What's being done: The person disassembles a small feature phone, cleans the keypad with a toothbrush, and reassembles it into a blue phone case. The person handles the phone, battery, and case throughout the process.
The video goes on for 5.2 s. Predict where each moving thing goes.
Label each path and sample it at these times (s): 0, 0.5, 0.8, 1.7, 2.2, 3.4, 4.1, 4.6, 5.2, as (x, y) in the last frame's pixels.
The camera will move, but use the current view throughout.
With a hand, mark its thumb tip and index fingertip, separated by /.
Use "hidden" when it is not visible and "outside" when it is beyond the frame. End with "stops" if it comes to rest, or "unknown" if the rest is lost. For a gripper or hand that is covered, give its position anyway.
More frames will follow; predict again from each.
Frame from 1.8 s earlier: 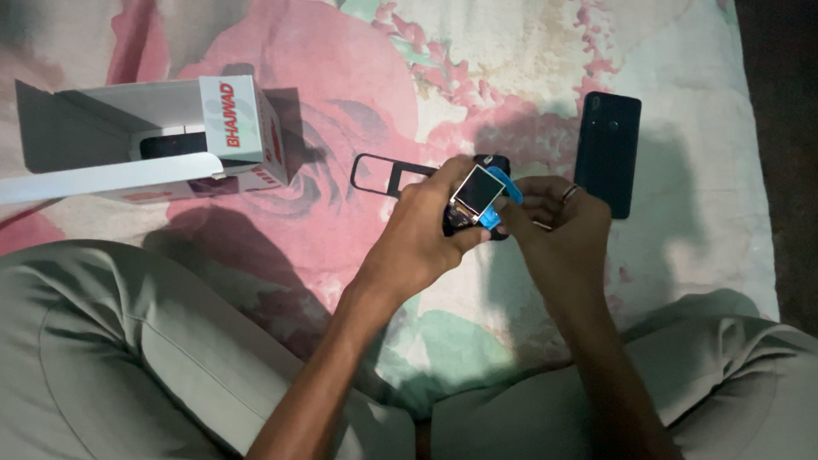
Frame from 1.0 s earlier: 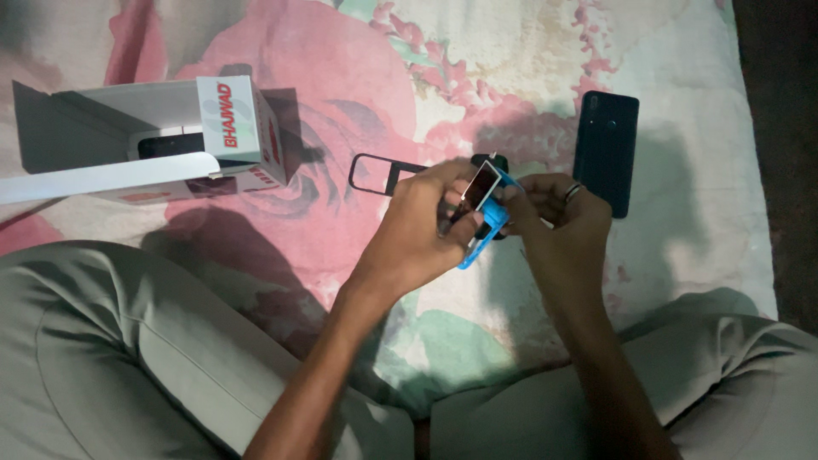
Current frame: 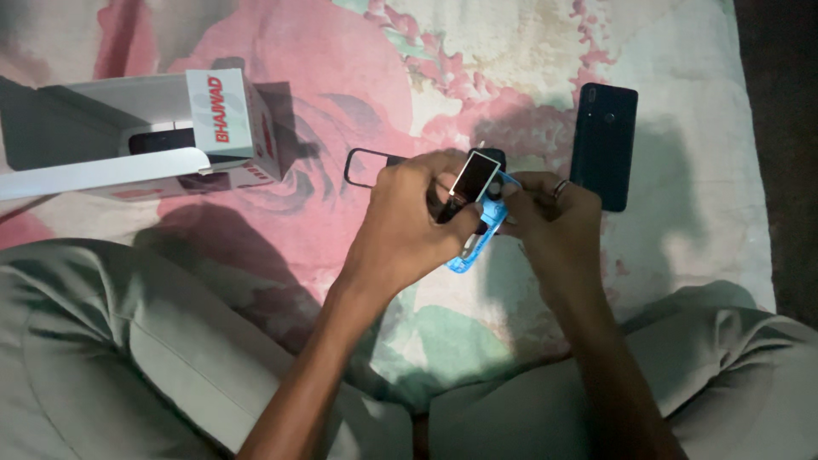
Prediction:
phone circuit board with screen: (464, 192) (472, 197) (465, 203) (458, 216) (463, 217) (454, 221) (448, 230) (443, 234) (441, 236)
blue plastic phone housing: (483, 225) (480, 229) (478, 231) (472, 244) (483, 241) (467, 244) (454, 258) (446, 269) (443, 274)
left hand: (467, 209)/(477, 173) (476, 210)/(469, 143) (479, 208)/(494, 145) (472, 215)/(457, 164) (475, 228)/(469, 189) (465, 232)/(460, 173) (463, 250)/(452, 203) (462, 251)/(447, 222) (456, 254)/(442, 226)
right hand: (509, 186)/(501, 181) (504, 190)/(505, 176) (503, 196)/(498, 172) (490, 203)/(484, 190) (493, 203)/(497, 182) (490, 220)/(488, 202) (482, 229)/(476, 223) (476, 241)/(474, 228) (471, 273)/(469, 248)

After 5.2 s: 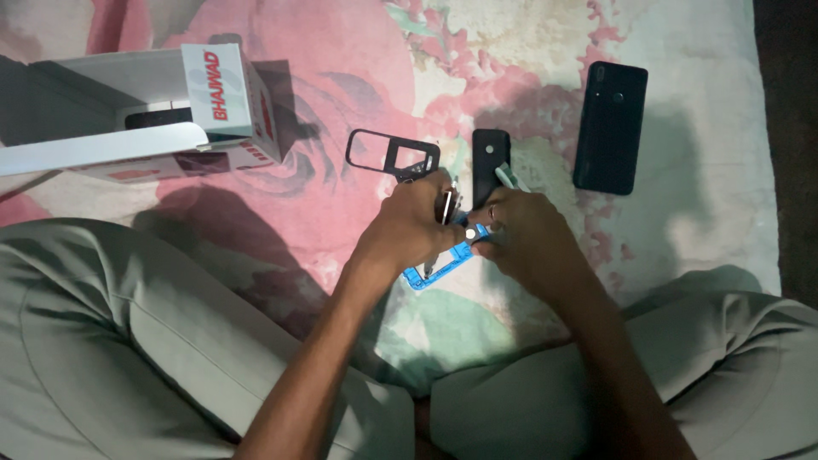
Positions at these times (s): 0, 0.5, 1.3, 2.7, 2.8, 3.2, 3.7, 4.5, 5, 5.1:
left hand: (459, 235)/(445, 207) (458, 238)/(447, 202) (469, 230)/(453, 197) (440, 227)/(448, 197) (435, 230)/(449, 194) (452, 230)/(447, 196) (445, 230)/(450, 196) (443, 229)/(446, 195) stops
right hand: (474, 255)/(472, 230) (470, 251)/(476, 235) (483, 228)/(479, 222) (474, 235)/(476, 228) (474, 235)/(476, 230) (473, 238)/(489, 228) stops

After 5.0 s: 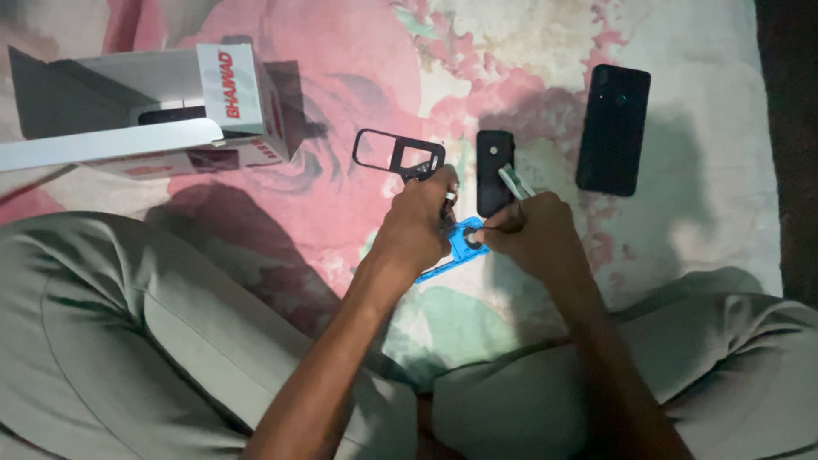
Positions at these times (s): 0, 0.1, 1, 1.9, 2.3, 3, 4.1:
phone circuit board with screen: (449, 208) (448, 208) (452, 209) hidden hidden (467, 237) (513, 189)
blue plastic phone housing: (449, 252) (448, 252) (454, 249) (470, 245) (473, 246) (470, 247) (505, 192)
left hand: (444, 225)/(451, 190) (443, 226)/(450, 193) (439, 226)/(450, 191) (443, 244)/(464, 184) (444, 255)/(465, 191) (433, 256)/(446, 222) (488, 169)/(505, 168)
right hand: (479, 240)/(494, 231) (478, 240)/(494, 230) (478, 206)/(471, 192) (478, 206)/(479, 199) (485, 208)/(479, 204) (496, 249)/(502, 259) (488, 214)/(518, 180)

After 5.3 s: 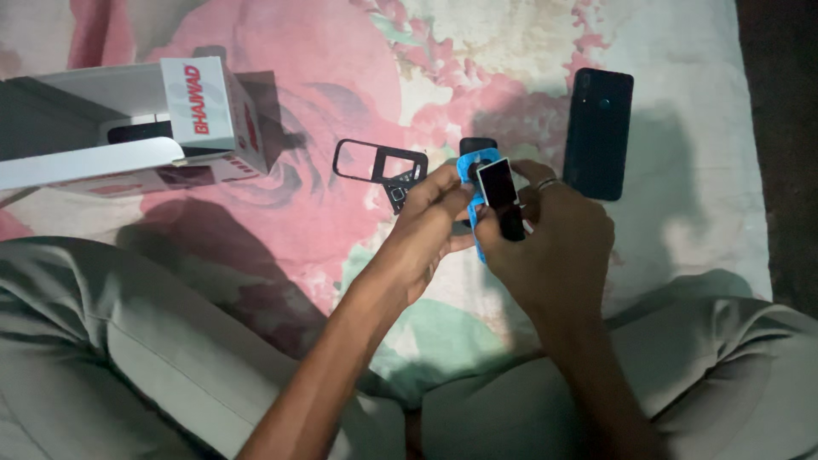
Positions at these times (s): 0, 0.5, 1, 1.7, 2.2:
phone circuit board with screen: (502, 199) (503, 202) (507, 203) (500, 206) (482, 206)
left hand: (466, 190)/(486, 182) (464, 184)/(487, 178) (464, 187)/(489, 183) (459, 173)/(484, 182) (448, 167)/(464, 181)
right hand: (484, 210)/(508, 173) (486, 210)/(499, 171) (494, 213)/(506, 174) (482, 214)/(499, 175) (464, 226)/(491, 185)

